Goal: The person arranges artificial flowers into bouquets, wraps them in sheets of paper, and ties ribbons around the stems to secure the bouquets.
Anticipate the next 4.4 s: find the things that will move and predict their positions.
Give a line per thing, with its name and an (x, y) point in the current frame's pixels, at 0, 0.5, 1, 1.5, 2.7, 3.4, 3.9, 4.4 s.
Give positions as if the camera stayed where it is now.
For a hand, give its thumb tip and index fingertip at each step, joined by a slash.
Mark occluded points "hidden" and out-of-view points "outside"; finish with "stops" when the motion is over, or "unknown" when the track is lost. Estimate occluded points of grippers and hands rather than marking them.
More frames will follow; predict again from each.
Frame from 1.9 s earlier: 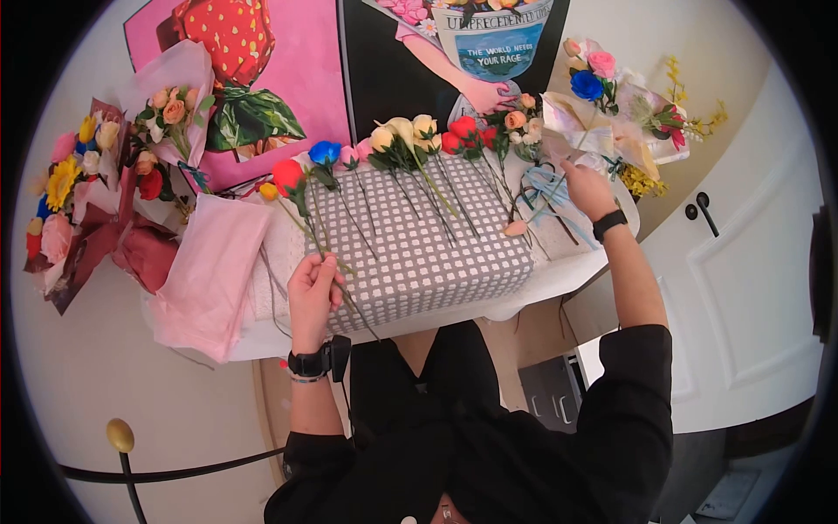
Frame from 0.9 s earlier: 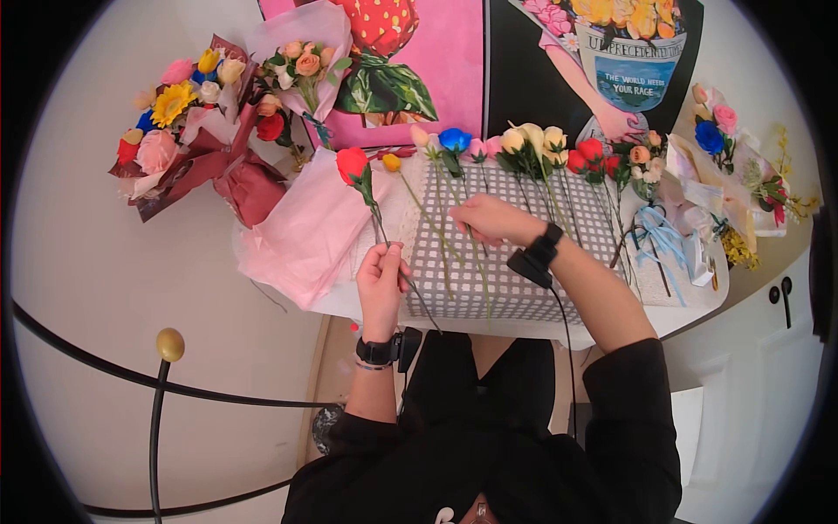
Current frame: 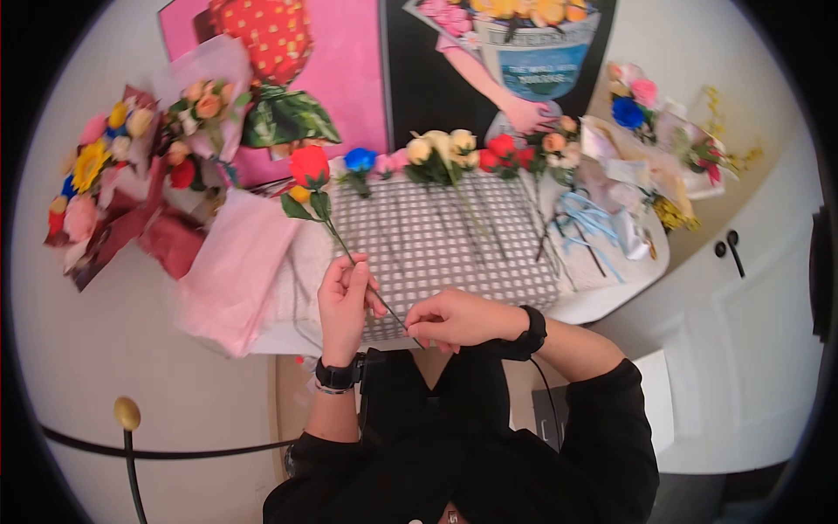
red rose: (317, 191) (531, 145) (523, 143) stops
pale green baby's breath sprig: (680, 136) (680, 136) (680, 136) (680, 136) (711, 95) (436, 208) (409, 195) (407, 194)
left hand: (361, 265)/(365, 256) (369, 269)/(354, 242) (325, 271)/(318, 257) (323, 272)/(317, 260) (322, 271)/(316, 259) (339, 263)/(343, 261) (330, 266)/(333, 266) (330, 265)/(334, 263)
right hand: (414, 331)/(418, 340) (562, 237)/(559, 242) (563, 238)/(566, 241) (691, 169)/(693, 165) (733, 106)/(733, 107) (445, 184)/(446, 180) (435, 177)/(447, 177) (707, 174)/(704, 174)

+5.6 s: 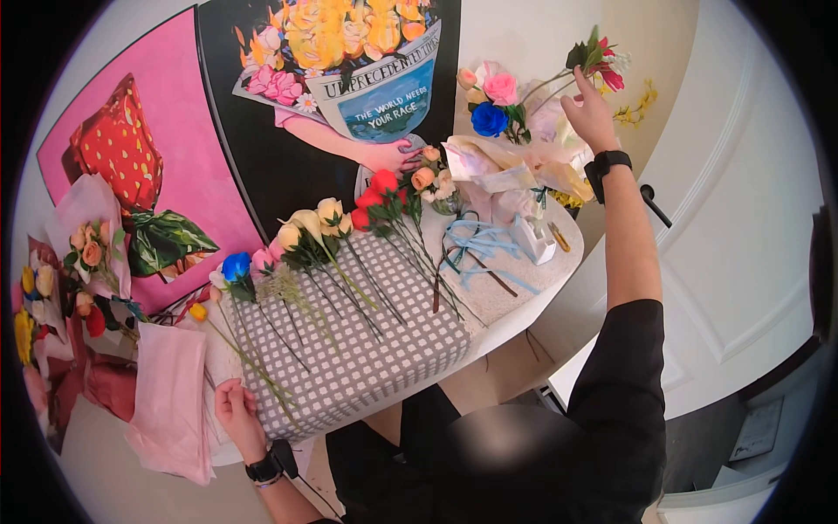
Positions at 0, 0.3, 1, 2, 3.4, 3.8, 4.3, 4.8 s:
hot pink daisy: (602, 63) outside (191, 347) (231, 339) (138, 389) (146, 394) (163, 378) (181, 359)
white lily of the valley stem: (589, 55) (612, 7) (248, 272) (235, 334) (173, 336) (220, 342) stops
left hand: (234, 385)/(237, 382) (235, 386)/(238, 384) (242, 388)/(255, 359) (266, 380)/(281, 374) (167, 414)/(176, 400) (179, 424)/(186, 410) (196, 418)/(207, 400) (214, 407)/(226, 391)
right hand: (564, 96)/(576, 68) (558, 51)/(564, 13) (252, 359)/(229, 334) (291, 415)/(266, 391) (248, 386)/(246, 377) (260, 376)/(267, 373) (299, 515)/(305, 510) outside

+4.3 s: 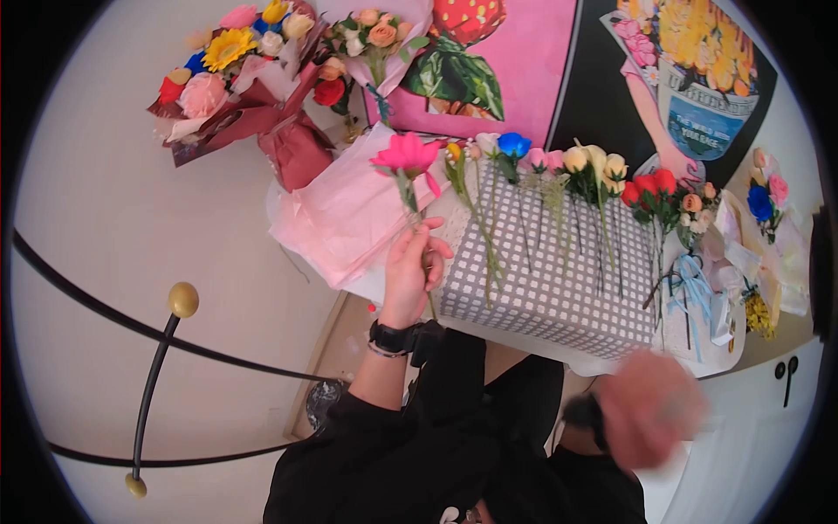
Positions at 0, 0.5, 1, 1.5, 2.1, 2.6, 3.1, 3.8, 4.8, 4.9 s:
hot pink daisy: (407, 173) (445, 171) (472, 181) (533, 208) (591, 170) (609, 146) (637, 174) stops
pink rose: (778, 190) (778, 190) (778, 190) (778, 190) (778, 190) (778, 190) (778, 190) (778, 190) (796, 168) hidden
left hand: (419, 228)/(439, 222) (453, 232)/(472, 229) (480, 243)/(502, 242) (542, 279)/(557, 268) (517, 266)/(526, 251) (465, 241)/(471, 239) stops

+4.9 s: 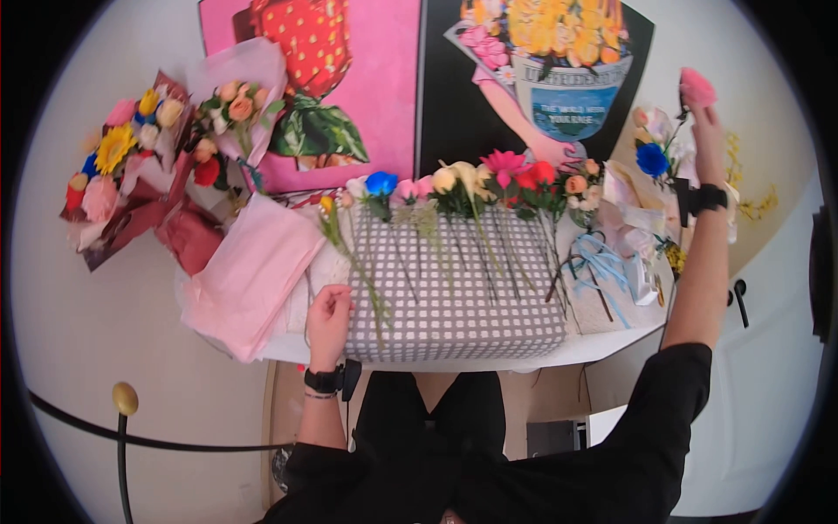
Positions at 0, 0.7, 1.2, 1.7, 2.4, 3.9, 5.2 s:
pale green baby's breath sprig: (427, 223) (427, 223) (427, 223) (427, 223) (427, 223) (460, 213) (587, 235)
pink rose: (695, 92) (441, 215) (445, 195) (418, 185) (416, 186) (424, 175) (424, 175)
left hand: (346, 294)/(351, 292) (437, 342)/(439, 326) (435, 292)/(433, 298) (434, 247)/(431, 256) (446, 279)/(440, 263) (456, 259)/(460, 254) (442, 240)/(437, 237)
right hand: (691, 96)/(689, 94) (456, 212)/(428, 220) (493, 271)/(465, 275) (480, 315)/(469, 312) (443, 292)/(454, 291) (494, 288)/(500, 292) (591, 301)/(594, 307)

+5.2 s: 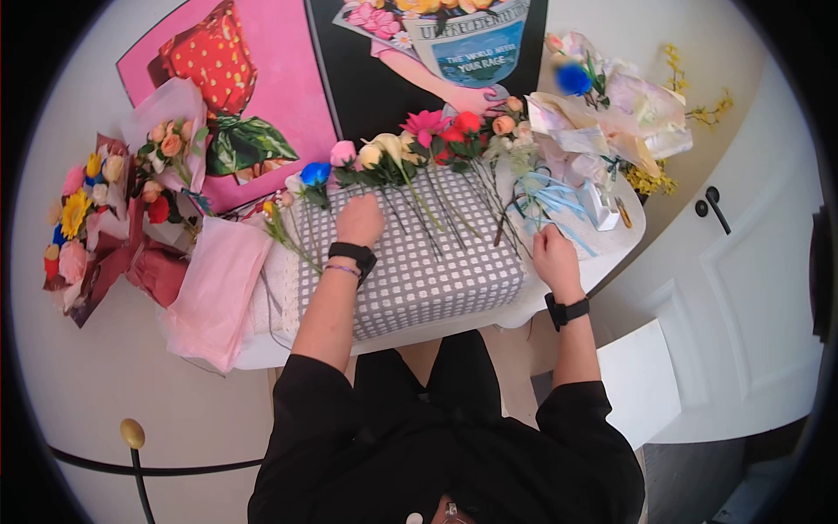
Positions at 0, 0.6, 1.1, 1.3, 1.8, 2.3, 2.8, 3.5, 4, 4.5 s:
pale green baby's breath sprig: (522, 170) (535, 190) stops
left hand: (375, 211)/(370, 210) (421, 279)/(418, 274) (412, 272)/(411, 271) (412, 272)/(409, 274) (413, 271)/(412, 271) (410, 274)/(408, 273) (410, 273)/(407, 273) (415, 273)/(414, 270) stops
right hand: (539, 234)/(544, 240) (557, 238)/(564, 242) (557, 236)/(563, 241) (559, 236)/(564, 242) (598, 77)/(598, 84) (586, 509)/(594, 509) (599, 498)/(599, 488) (619, 74)/(620, 72) (596, 103)/(600, 84) (586, 95)/(587, 89)

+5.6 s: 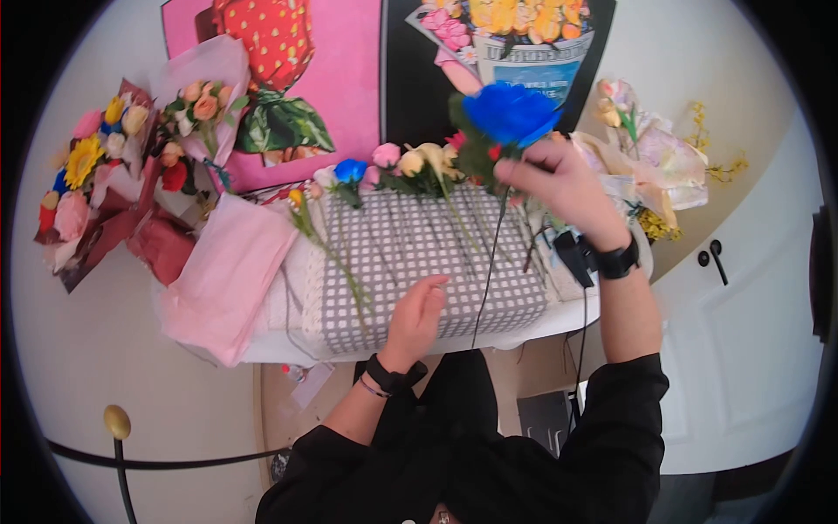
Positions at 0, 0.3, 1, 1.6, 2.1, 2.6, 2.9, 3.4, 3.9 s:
blue rose: (508, 134) (411, 234) (356, 155) (369, 160) stops
peach and cream flower bunch: (614, 111) (614, 111) (614, 111) (614, 111) (614, 111) (614, 111) (614, 111) (609, 109) (645, 58)
left hand: (439, 291)/(445, 282) (421, 324)/(435, 325) (369, 210)/(363, 223) (380, 215)/(375, 228) (467, 282)/(461, 283) stops
right hand: (500, 167)/(512, 183) (409, 264)/(426, 275) (448, 287)/(444, 284) (452, 288)/(445, 288) (484, 283)/(477, 281) (643, 144)/(653, 144) (621, 147)/(638, 139) (616, 139)/(625, 140) (646, 90)/(650, 96)

